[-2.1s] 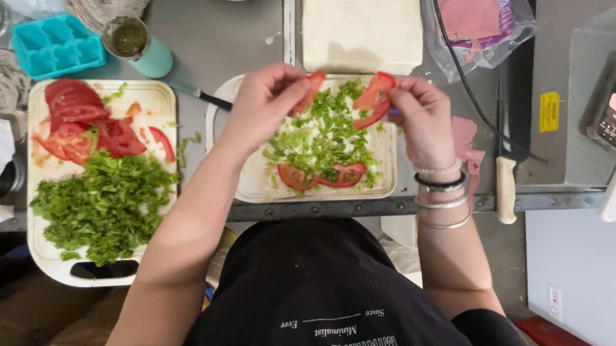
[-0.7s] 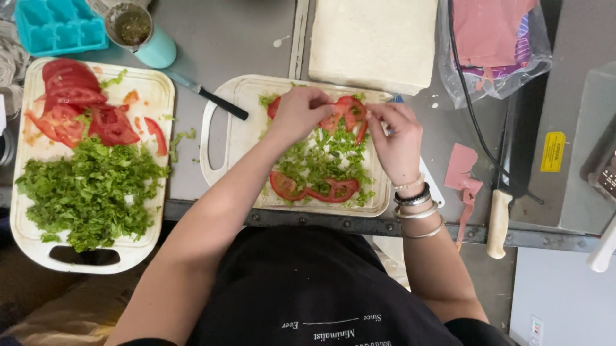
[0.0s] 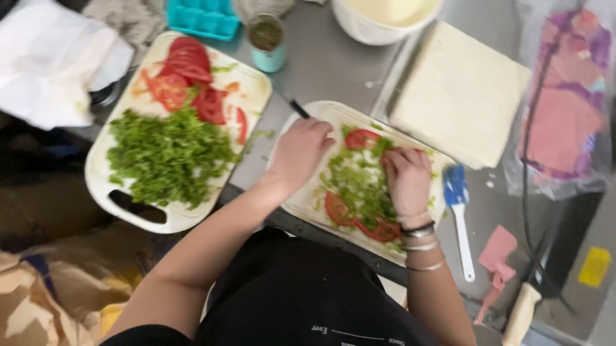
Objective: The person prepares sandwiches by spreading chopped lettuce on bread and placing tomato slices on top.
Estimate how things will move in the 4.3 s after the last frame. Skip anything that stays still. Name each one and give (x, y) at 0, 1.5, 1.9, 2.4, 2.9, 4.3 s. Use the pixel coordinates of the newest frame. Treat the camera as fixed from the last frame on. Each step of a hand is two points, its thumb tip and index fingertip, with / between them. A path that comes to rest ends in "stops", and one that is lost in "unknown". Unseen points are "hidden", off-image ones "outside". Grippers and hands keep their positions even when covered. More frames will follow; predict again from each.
tomato slice: hidden (124, 63) (291, 149) (359, 201) (367, 228) (341, 191)
small tomato slice: hidden hidden hidden hidden (384, 236) (405, 204)
left hand: (330, 140)/(329, 132) (136, 67)/(132, 63) (291, 137)/(289, 133) (366, 218)/(371, 200) (368, 229)/(371, 223) (341, 186)/(344, 178)
right hand: (384, 160)/(384, 155) (301, 176)/(302, 162) (311, 172)/(312, 149) (364, 215)/(374, 202) (373, 234)/(379, 226) (398, 198)/(405, 193)

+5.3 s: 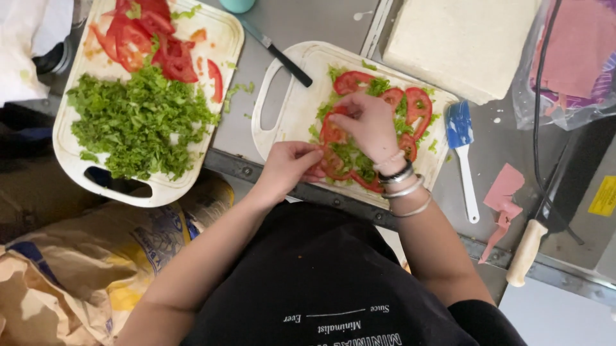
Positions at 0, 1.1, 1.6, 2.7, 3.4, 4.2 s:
half tomato slice: hidden hidden hidden hidden (200, 61) (362, 129)
left hand: (325, 152)/(325, 152) (344, 133)/(351, 113) (380, 147)/(378, 87) (203, 80)/(207, 76) (186, 80)/(185, 82) (334, 124)/(338, 117)
right hand: (330, 118)/(334, 107) (365, 154)/(359, 142) (406, 123)/(403, 90) (257, 89)/(246, 74) (215, 62)/(211, 49) (374, 137)/(374, 122)

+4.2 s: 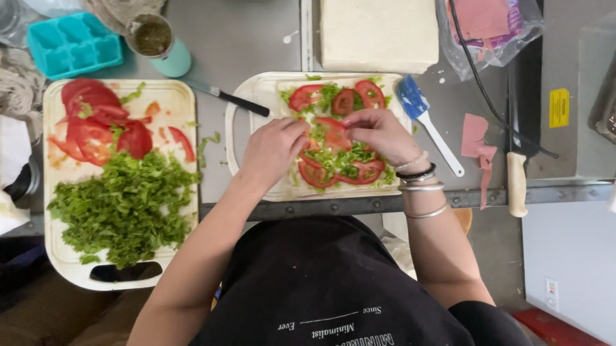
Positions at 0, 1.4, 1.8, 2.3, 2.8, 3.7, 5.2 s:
small tomato wedge: hidden hidden hidden (133, 137) (138, 131) (350, 95) (331, 157)
left hand: (306, 139)/(307, 131) (150, 148)/(145, 141) (143, 131)/(139, 130) (136, 133)/(134, 126) (148, 136)/(148, 133) (145, 101)/(154, 103) (90, 148)/(88, 146)
right hand: (346, 136)/(340, 124) (328, 133)/(319, 125) (312, 144)/(306, 133) (194, 147)/(189, 134) (152, 136)/(155, 126) (359, 104)/(356, 95) (336, 143)/(332, 136)

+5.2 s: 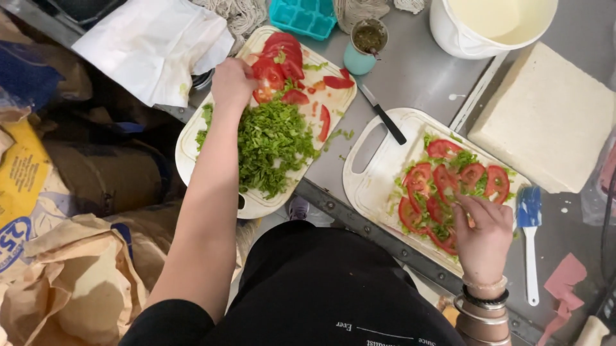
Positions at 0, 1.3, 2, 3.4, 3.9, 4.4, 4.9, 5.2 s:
round tomato slice: (267, 81) (471, 217) (490, 220) stops
left hand: (253, 84)/(252, 81) (468, 206)/(477, 193) (470, 174)/(474, 164) (342, 132)/(334, 114) (449, 137)/(441, 133) (465, 138)/(456, 139) (472, 204)/(495, 191) (467, 187)/(479, 185)
right hand: (455, 204)/(457, 196) (553, 292)/(560, 286) (543, 256)/(552, 249) (521, 242)/(530, 234) (535, 185)/(543, 178) (557, 213)/(567, 208) (491, 234)/(498, 223) (528, 228)/(533, 223)

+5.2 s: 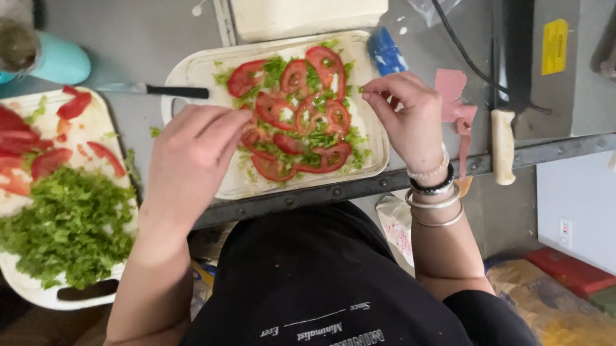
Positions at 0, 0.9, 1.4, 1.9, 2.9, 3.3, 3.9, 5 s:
square white bread slice: (310, 13) (310, 13) (310, 13) outside outside outside (302, 74) (299, 130)
left hand: (247, 128)/(254, 117) (241, 154)/(240, 142) (252, 131)/(259, 124) outside outside outside (207, 89)/(212, 79) (254, 155)/(264, 136)
right hand: (362, 97)/(358, 92) (365, 96)/(366, 75) (365, 72)/(362, 55) outside outside outside (383, 59)/(388, 52) (366, 147)/(357, 130)

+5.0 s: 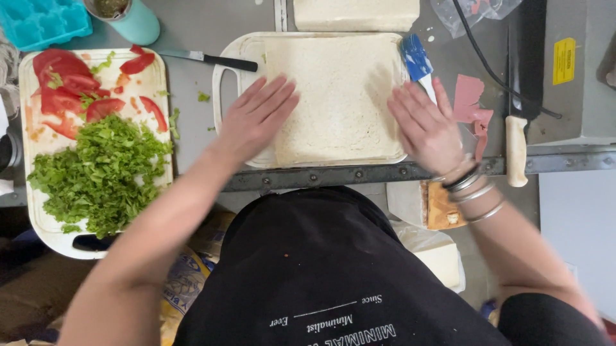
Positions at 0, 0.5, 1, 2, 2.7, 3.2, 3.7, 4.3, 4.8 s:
square white bread slice: (356, 12) (356, 12) (356, 12) outside outside (348, 85) (329, 106) stops
left hand: (291, 112)/(304, 94) (338, 102)/(328, 68) (330, 78)/(313, 39) outside outside (290, 101)/(296, 101) (274, 113)/(267, 107) (281, 116)/(270, 108) (294, 116)/(265, 87)
right hand: (393, 119)/(387, 99) (335, 113)/(352, 78) (330, 78)/(349, 43) outside outside (416, 100)/(421, 91) (384, 116)/(389, 104) (388, 114)/(395, 101) (377, 107)/(397, 84)

